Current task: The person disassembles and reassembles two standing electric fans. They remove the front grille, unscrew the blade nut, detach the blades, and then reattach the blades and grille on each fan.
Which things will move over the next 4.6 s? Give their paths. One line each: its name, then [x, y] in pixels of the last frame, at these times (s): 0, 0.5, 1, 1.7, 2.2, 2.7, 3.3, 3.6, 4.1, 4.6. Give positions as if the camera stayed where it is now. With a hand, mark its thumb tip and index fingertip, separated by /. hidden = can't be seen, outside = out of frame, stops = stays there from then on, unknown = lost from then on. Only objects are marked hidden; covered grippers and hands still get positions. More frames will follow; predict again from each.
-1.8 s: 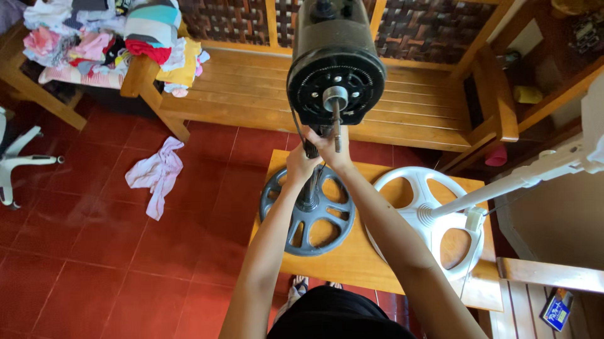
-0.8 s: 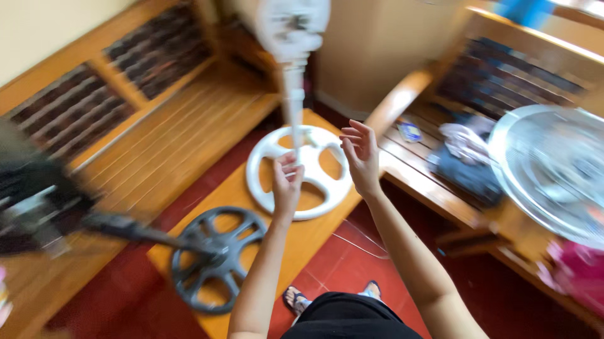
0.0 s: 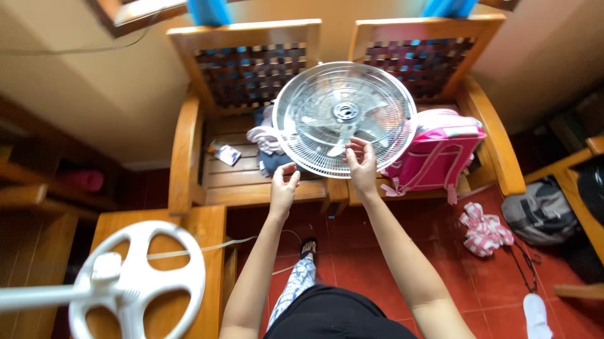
black wire fan grille: [346, 112] [346, 112] [334, 114] [252, 111] [101, 305] outside outside hidden hidden hidden
left hand: [299, 171]/[295, 163] [331, 138]/[316, 141] [317, 137]/[304, 137] [237, 173]/[230, 177] outside outside outside unknown
right hand: [348, 149]/[351, 138] [391, 123]/[403, 120] [376, 122]/[376, 121] [319, 105]/[316, 95] [197, 216]/[181, 208] outside outside outside outside outside

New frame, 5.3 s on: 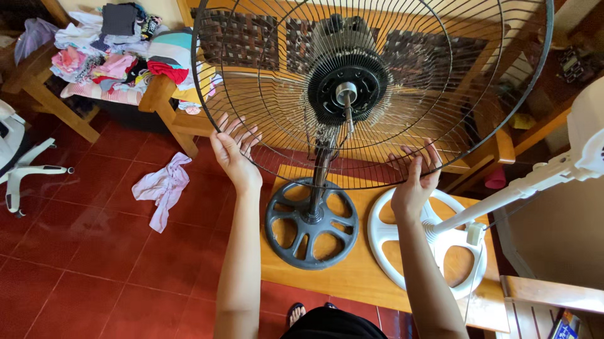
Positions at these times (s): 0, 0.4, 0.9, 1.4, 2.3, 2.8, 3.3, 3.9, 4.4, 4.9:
black wire fan grille: [348, 90] [345, 89] [347, 92] [351, 86] [351, 91] [341, 110] stops
left hand: [219, 133]/[225, 116] [215, 129]/[221, 114] [301, 125]/[285, 110] [349, 105]/[349, 94] [355, 107]/[349, 99] [358, 152]/[347, 142] [539, 308]/[543, 297] outside outside outside
right hand: [420, 157]/[428, 144] [415, 156]/[422, 143] [415, 154]/[423, 146] [414, 154]/[422, 147] [409, 151]/[417, 143] [453, 189]/[475, 185] outside outside outside outside

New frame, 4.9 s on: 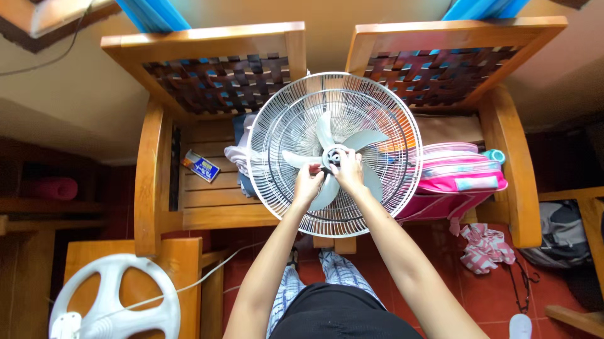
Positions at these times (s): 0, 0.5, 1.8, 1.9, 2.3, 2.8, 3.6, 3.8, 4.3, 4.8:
black plastic lock nut: [334, 159] [332, 162] outside outside outside outside hidden hidden hidden hidden
left hand: [322, 174]/[319, 166] [318, 178]/[313, 171] outside outside outside outside unknown
right hand: [332, 169]/[338, 151] [329, 171]/[334, 159] outside outside outside unknown

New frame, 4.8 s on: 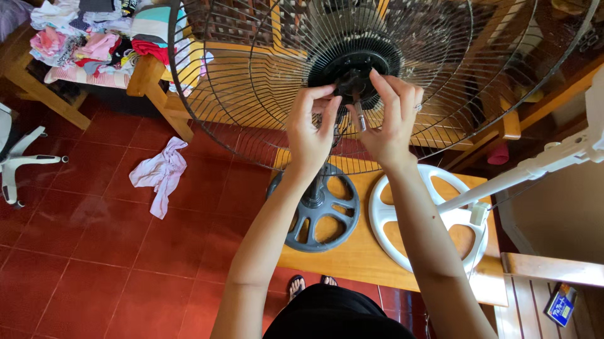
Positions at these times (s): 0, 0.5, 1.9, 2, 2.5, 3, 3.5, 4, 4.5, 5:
black plastic lock nut: [353, 83] [352, 83] [350, 79] [350, 78] [355, 83] [363, 89] [354, 90] [359, 97] [350, 90] [349, 88]
left hand: [337, 98]/[331, 88] [336, 90]/[333, 81] [337, 96]/[327, 94] [335, 92]/[328, 85] [336, 94]/[332, 88] [331, 107]/[317, 82] [340, 114]/[336, 86] [339, 109]/[342, 91] [332, 97]/[332, 81] [329, 99]/[328, 82]
right hand: [350, 105]/[375, 73] [342, 105]/[377, 78] [367, 93]/[371, 73] [367, 90]/[372, 74] [375, 76]/[378, 68] [343, 105]/[385, 81] [347, 109]/[375, 87] [345, 115]/[377, 97] [337, 108]/[370, 89] [337, 111]/[366, 83]

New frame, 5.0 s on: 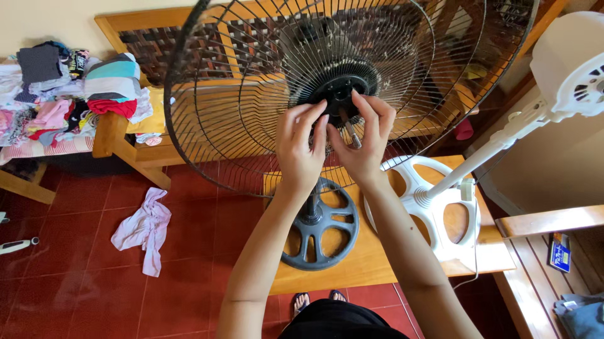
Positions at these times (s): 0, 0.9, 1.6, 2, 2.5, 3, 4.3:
left hand: [326, 116]/[323, 101] [328, 118]/[323, 99] [321, 127]/[311, 107] [327, 126]/[323, 108] [200, 115]/[132, 117] [171, 105]/[162, 79] [177, 109]/[163, 83]

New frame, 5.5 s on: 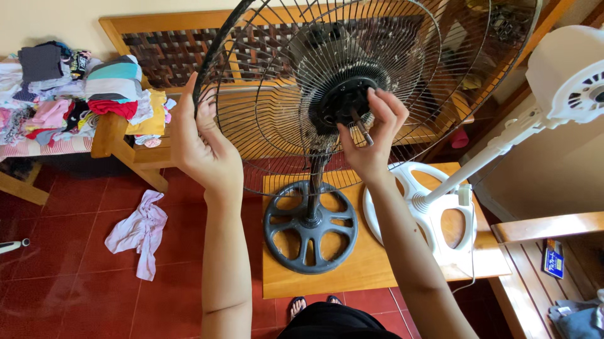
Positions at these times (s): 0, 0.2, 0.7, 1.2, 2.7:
right hand: [340, 124]/[372, 96] [336, 125]/[368, 95] [338, 127]/[372, 99] [337, 127]/[370, 102] [339, 125]/[384, 97]

